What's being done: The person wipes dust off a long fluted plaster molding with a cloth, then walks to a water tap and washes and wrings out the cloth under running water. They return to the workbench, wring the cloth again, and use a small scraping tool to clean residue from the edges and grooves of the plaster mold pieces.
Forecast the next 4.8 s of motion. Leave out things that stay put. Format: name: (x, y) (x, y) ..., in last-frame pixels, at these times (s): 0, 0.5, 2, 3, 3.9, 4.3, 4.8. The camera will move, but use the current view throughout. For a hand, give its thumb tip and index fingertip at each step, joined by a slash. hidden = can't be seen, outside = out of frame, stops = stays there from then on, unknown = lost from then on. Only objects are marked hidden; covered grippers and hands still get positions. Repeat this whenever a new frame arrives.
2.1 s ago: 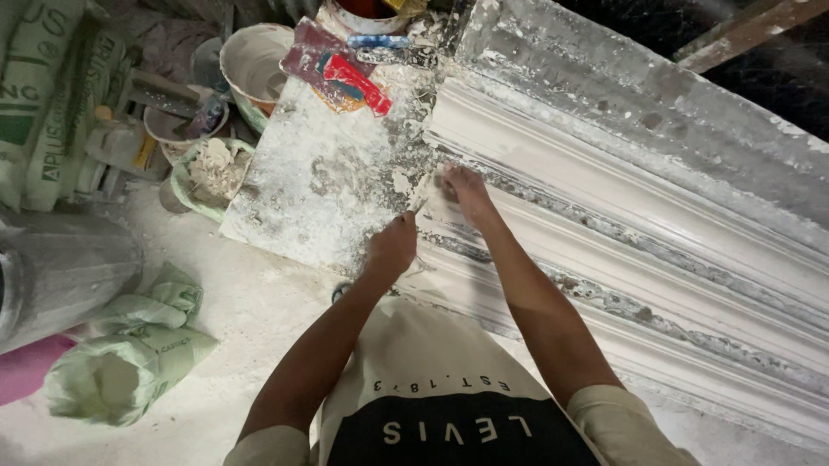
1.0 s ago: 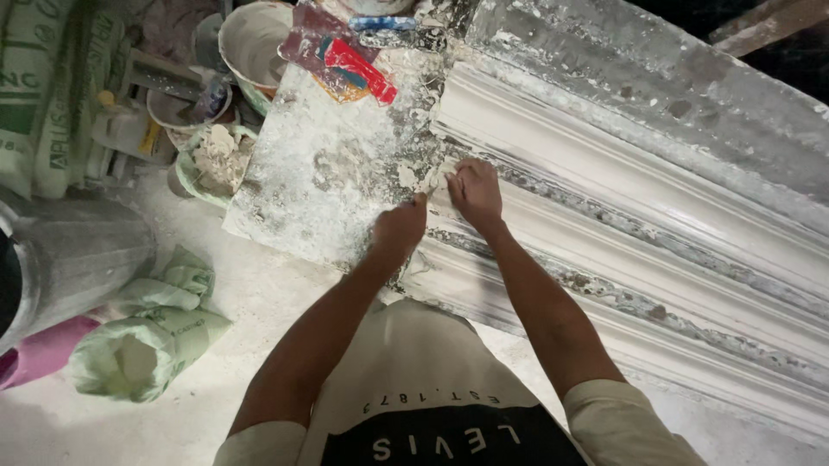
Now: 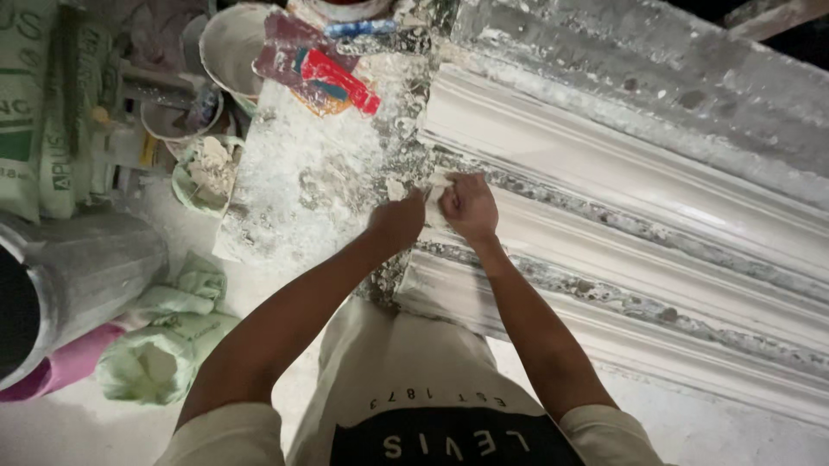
small metal scraping knife: (426, 194) hidden (383, 193) (484, 275) (540, 198) (482, 179) (488, 217)
left hand: (419, 208)/(415, 202) (436, 202)/(435, 197) (395, 201)/(386, 197) (465, 262)/(475, 264) (504, 202)/(502, 192) (454, 189)/(452, 171) (493, 225)/(486, 203)
right hand: (450, 188)/(457, 197) (447, 197)/(449, 190) (451, 180)/(448, 172) (485, 294)/(478, 260) (549, 211)/(537, 193) (494, 192)/(485, 175) (539, 287)/(544, 256)

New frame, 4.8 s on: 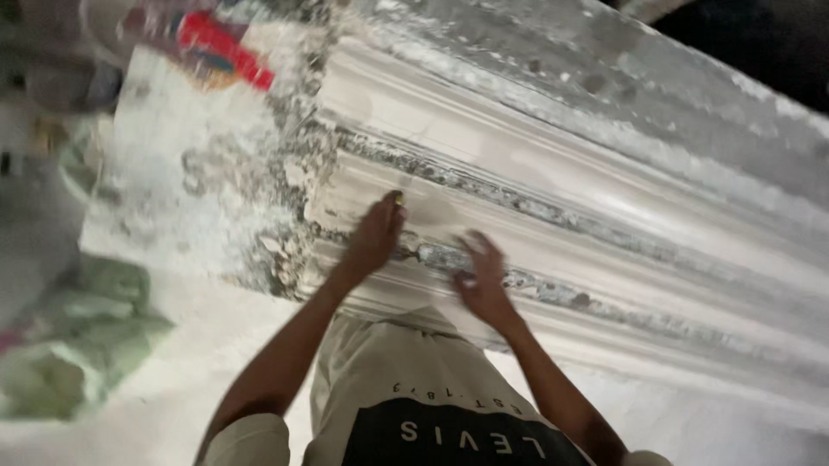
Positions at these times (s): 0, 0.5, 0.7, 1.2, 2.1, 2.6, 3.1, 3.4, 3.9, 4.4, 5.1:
small metal scraping knife: (399, 203) (390, 160) (388, 159) (436, 175) (447, 174) (486, 188) (571, 226) (549, 213) (625, 233) (692, 266) (721, 267)
left hand: (403, 211)/(397, 188) (353, 152)/(376, 147) (357, 147)/(382, 148) (415, 160)/(428, 163) (426, 148)/(440, 154) (464, 171)/(469, 172) (555, 213)/(554, 210) (539, 205)/(545, 199) (612, 226)/(613, 220) (674, 255)/(678, 249) (721, 253)/(715, 249)
right hand: (458, 275)/(461, 243) (519, 282)/(539, 265) (520, 285)/(540, 266) (519, 287)/(537, 270) (516, 290)/(537, 270) (516, 289)/(535, 271) (510, 288)/(529, 271) (502, 281)/(525, 266) (644, 318)/(678, 313) (682, 331)/(708, 319) (668, 340)/(698, 325)

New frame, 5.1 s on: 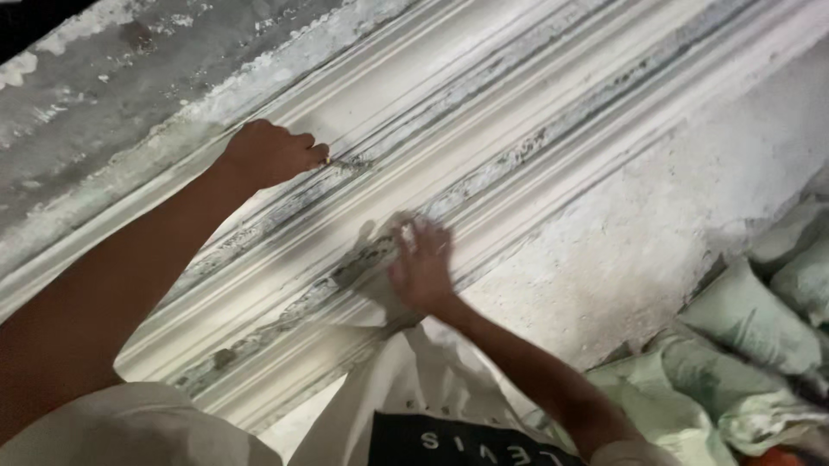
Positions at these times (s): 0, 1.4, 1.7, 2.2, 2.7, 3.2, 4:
small metal scraping knife: (339, 162) (431, 122) (441, 116) (496, 74) (512, 62) (507, 64) outside
left hand: (309, 161)/(315, 155) (397, 141)/(402, 132) (416, 131)/(418, 120) (481, 81)/(474, 77) (501, 63)/(496, 57) (489, 69)/(502, 54) outside
right hand: (396, 259)/(404, 218) (541, 145)/(553, 111) (538, 147)/(551, 115) (534, 155)/(544, 119) (693, 58)/(704, 29) (735, 9)/outside (732, 16)/outside

